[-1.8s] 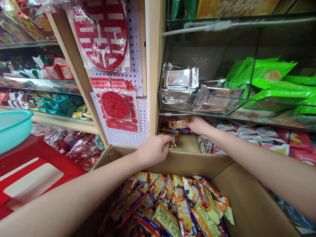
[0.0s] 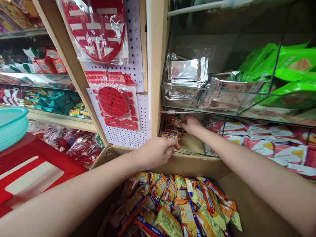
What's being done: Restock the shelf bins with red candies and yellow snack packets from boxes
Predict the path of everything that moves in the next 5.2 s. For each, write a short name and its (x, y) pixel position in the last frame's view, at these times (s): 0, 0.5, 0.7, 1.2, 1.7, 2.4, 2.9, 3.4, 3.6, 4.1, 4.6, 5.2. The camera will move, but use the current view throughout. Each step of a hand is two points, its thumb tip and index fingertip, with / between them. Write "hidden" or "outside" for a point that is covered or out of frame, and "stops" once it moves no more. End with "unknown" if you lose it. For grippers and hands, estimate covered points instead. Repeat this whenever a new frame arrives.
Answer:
yellow snack packet with blue edge: (159, 187) (159, 187) (159, 187) (159, 187) (159, 187) (164, 177) (170, 166) (179, 142) (178, 145) (174, 124) (171, 122) (174, 125)
left hand: (173, 147)/(179, 152) (172, 147)/(178, 150) (172, 146)/(178, 150) (171, 146)/(176, 150) (173, 146)/(178, 149) (175, 149)/(181, 151) (174, 122)/(179, 137) (173, 120)/(172, 127) (170, 118)/(170, 122) (176, 146)/(169, 152) stops
right hand: (181, 123)/(181, 123) (173, 127)/(180, 122) (173, 128)/(178, 122) (178, 120)/(181, 124) (169, 201)/(166, 187) (170, 198)/(162, 193) (171, 161)/(167, 156) (187, 127)/(185, 128) (183, 140)/(178, 134) (178, 126)/(178, 122) (169, 129)/(176, 120) (174, 128)/(180, 119)

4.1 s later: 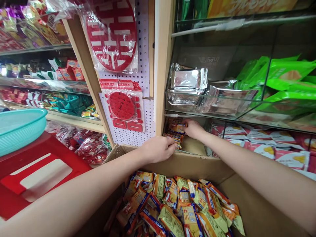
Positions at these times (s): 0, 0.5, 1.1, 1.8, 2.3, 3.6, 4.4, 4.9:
yellow snack packet with blue edge: (171, 192) (171, 192) (171, 192) (170, 196) (169, 199) (183, 134) (176, 127) (174, 127)
left hand: (179, 147)/(172, 152) (178, 145)/(171, 152) (179, 145)/(172, 153) (180, 146)/(172, 154) (180, 148)/(176, 152) (172, 123)/(172, 129) (177, 143)/(174, 145) (176, 142)/(174, 146)
right hand: (182, 129)/(181, 125) (172, 132)/(180, 124) (177, 131)/(183, 122) (180, 199)/(169, 187) (176, 191)/(175, 190) (188, 137)/(188, 134) (175, 136)/(179, 126) (181, 129)/(184, 127)

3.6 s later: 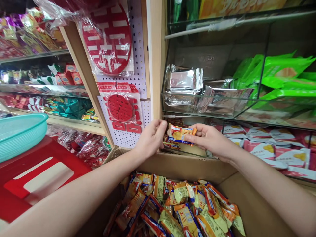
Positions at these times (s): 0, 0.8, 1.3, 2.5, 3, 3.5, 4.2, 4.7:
yellow snack packet with blue edge: (181, 134) (175, 127) (172, 128) hidden hidden hidden hidden hidden
yellow snack packet with blue edge: (180, 192) (180, 192) (180, 192) (168, 174) (183, 155) (187, 144) (191, 135) (174, 132)
left hand: (168, 124)/(169, 129) (174, 143)/(172, 146) (174, 143)/(171, 146) (180, 141)/(180, 143) (184, 139)/(182, 137) (181, 137)/(180, 127) (176, 145)/(173, 149) (175, 146)/(170, 152)
right hand: (185, 137)/(186, 134) (174, 136)/(178, 126) (179, 129)/(182, 126) (174, 180)/(178, 177) (185, 158)/(185, 139) (194, 153)/(192, 145) (192, 138)/(194, 133) (177, 136)/(180, 129)

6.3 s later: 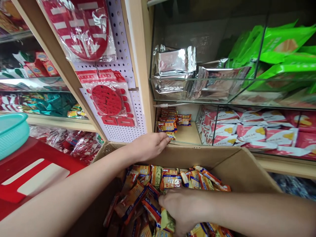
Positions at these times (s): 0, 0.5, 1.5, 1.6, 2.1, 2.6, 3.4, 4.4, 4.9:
yellow snack packet with blue edge: (168, 220) (174, 136) (171, 126) (174, 127) (163, 119) (171, 124) (167, 130) stops
yellow snack packet with blue edge: (182, 218) (182, 218) (182, 218) (182, 218) (182, 218) (182, 218) (182, 218) (182, 218) (171, 166)
left hand: (172, 140)/(167, 147) (189, 146)/(184, 130) (166, 123)/(160, 110) (165, 120)/(165, 117) (171, 126)/(166, 111) (173, 155)/(169, 150) (172, 158)/(168, 149) (173, 156)/(169, 150) (176, 132)/(178, 139)
right hand: outside/(167, 211) (175, 131)/(178, 132) (180, 125)/(179, 118) (179, 128)/(178, 121) (178, 132)/(180, 114) (177, 125)/(176, 122) (168, 135)/(174, 131) (196, 225)/(179, 205) (173, 174)/(175, 168)

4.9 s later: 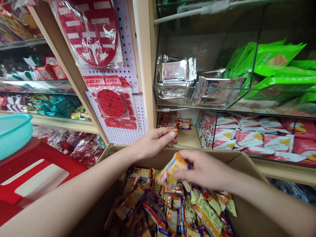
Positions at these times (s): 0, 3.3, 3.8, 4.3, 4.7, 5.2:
yellow snack packet with blue edge: (172, 169) (183, 126) stops
yellow snack packet with blue edge: hidden hidden hidden hidden (177, 192) (188, 149)
left hand: (177, 136)/(179, 143) (171, 146)/(177, 145) (170, 145)/(175, 144) (173, 146)/(178, 145) (177, 137)/(181, 138) (192, 157)/(189, 139)
right hand: (174, 177)/(175, 172) (180, 132)/(188, 120) (191, 142)/(186, 140) (194, 204)/(184, 190) (179, 184)/(178, 184) (195, 132)/(195, 144)

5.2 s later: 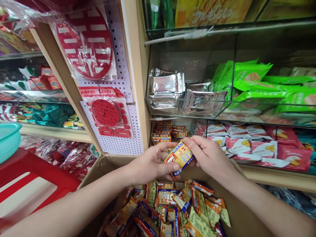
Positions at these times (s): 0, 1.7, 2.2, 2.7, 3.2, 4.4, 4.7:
yellow snack packet with blue edge: (179, 158) (179, 133) stops
left hand: (182, 166)/(181, 148) (167, 155)/(173, 155) (167, 154)/(172, 155) (167, 155)/(173, 156) (169, 156)/(174, 156) (184, 174)/(180, 154) (181, 172)/(177, 149)
right hand: (185, 140)/(186, 152) (178, 136)/(179, 133) (177, 140)/(183, 128) (180, 134)/(182, 134) (188, 224)/(175, 199) (182, 141)/(188, 151) (179, 145)/(179, 140)

